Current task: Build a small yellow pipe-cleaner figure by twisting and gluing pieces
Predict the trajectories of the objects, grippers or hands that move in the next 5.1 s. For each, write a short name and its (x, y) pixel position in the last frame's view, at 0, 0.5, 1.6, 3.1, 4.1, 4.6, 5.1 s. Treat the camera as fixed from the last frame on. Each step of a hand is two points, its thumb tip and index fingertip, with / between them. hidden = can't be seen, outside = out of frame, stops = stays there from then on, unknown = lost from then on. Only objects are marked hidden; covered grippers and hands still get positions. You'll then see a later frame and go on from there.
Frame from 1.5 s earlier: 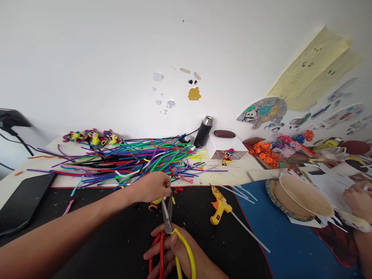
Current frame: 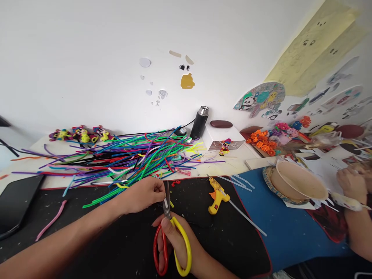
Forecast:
scissors with red and yellow handles: (168, 221) (168, 221) (174, 223) (139, 232) stops
left hand: (165, 197)/(160, 199) (162, 199)/(160, 201) (158, 177)/(151, 181) (160, 172)/(154, 182) (161, 171)/(156, 177) (162, 173)/(157, 179) (163, 175)/(158, 180)
right hand: (164, 216)/(153, 225) (163, 216)/(153, 229) (161, 224)/(163, 233) (157, 175)/(156, 177) (160, 171)/(160, 174) stops

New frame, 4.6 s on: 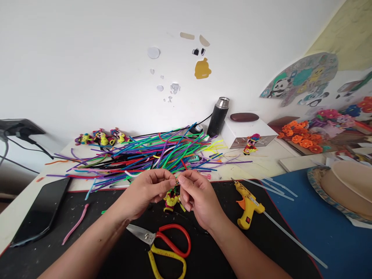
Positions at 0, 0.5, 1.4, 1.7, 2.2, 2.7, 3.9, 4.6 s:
tiny thin yellow wire piece: (177, 180) (176, 178) (193, 195) (194, 198) (193, 197) (191, 198) hidden hidden
left hand: (180, 180)/(174, 186) (181, 182)/(175, 187) (181, 176)/(175, 186) (180, 178)/(177, 187) (179, 176)/(177, 185) (177, 175)/(177, 178) (187, 193)/(191, 197) (191, 194)/(190, 198)
right hand: (179, 175)/(179, 182) (178, 176)/(178, 182) (195, 194)/(196, 198) (198, 198)/(197, 200) (196, 196)/(195, 197) (197, 201)/(195, 202) (195, 240)/(189, 243) (198, 237)/(192, 240)

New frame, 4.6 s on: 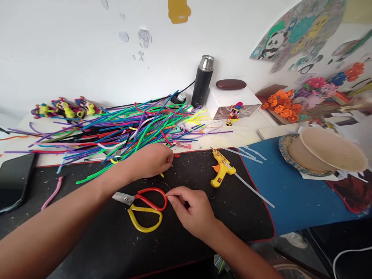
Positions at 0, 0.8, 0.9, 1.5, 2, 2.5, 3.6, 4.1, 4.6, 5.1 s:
tiny thin yellow wire piece: hidden (162, 174) (161, 174) (156, 180) (152, 182) (151, 187) (156, 184) (158, 183) (173, 165) (170, 164)
left hand: (168, 162)/(168, 166) (166, 174)/(161, 177) (165, 174)/(161, 178) (162, 179)/(159, 181) (159, 181)/(155, 185) (159, 184)/(155, 187) (160, 184)/(157, 187) (161, 184)/(159, 188) (137, 171)/(139, 174) (129, 171)/(132, 174)
right hand: (170, 196)/(165, 199) (165, 174)/(165, 179) (164, 175)/(165, 180) (161, 178)/(163, 184) (156, 181)/(161, 187) (155, 184)/(161, 189) (158, 183)/(164, 186) (159, 183)/(164, 187) (179, 166)/(178, 169) (177, 165)/(176, 167)

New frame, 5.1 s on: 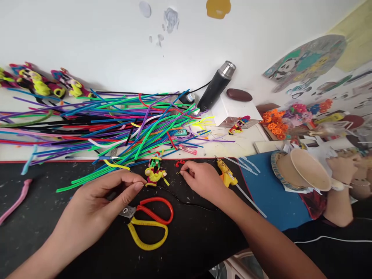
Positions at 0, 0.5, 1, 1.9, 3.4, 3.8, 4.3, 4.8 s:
left hand: (145, 185)/(144, 186) (145, 182)/(145, 184) (146, 183)/(146, 185) (148, 183)/(148, 185) (179, 217)/(171, 230) (172, 195)/(174, 197) (168, 188)/(163, 199) (205, 190)/(202, 188)
right hand: (184, 172)/(182, 174) (184, 171)/(184, 172) (184, 173)/(184, 175) (184, 172)/(178, 171) (166, 227)/(166, 244) (175, 212)/(177, 223) (173, 208)/(175, 216) (207, 225)/(202, 231)

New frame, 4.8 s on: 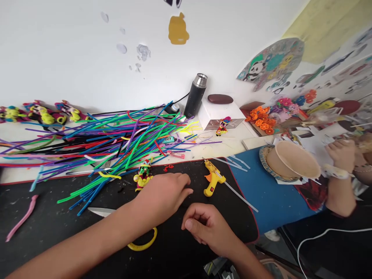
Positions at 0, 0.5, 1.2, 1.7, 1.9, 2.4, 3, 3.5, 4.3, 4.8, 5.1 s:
yellow hot glue gun: (213, 177) (215, 175) (203, 184) (214, 179) stops
small curved red pipe-cleaner piece: (166, 169) (166, 169) (166, 169) hidden hidden hidden hidden hidden hidden hidden (172, 174)
left hand: (188, 189)/(187, 188) (214, 192)/(209, 187) (201, 204)/(196, 203) (167, 173)/(168, 173) (169, 165)/(171, 166) (171, 167)/(170, 169) (183, 177)/(181, 179) (183, 171)/(184, 174) (166, 167)/(169, 170) (164, 168)/(167, 171) (173, 171)/(173, 173)
right hand: (184, 219)/(186, 227) (217, 207)/(213, 222) (208, 187)/(196, 189) (216, 173)/(202, 178) stops

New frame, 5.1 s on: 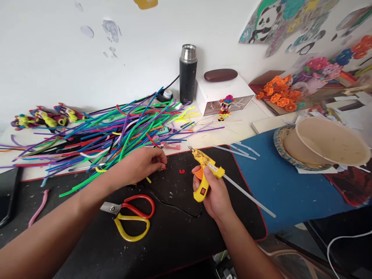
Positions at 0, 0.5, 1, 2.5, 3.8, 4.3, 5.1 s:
small curved red pipe-cleaner piece: (163, 167) (173, 174) (172, 172) (174, 171) (175, 167) (177, 167) (180, 165)
left hand: (164, 164)/(164, 166) (170, 167)/(173, 169) (174, 176)/(169, 172) (172, 167)/(173, 170) (171, 169)/(171, 170) (173, 167)/(174, 169) (173, 163)/(174, 166)

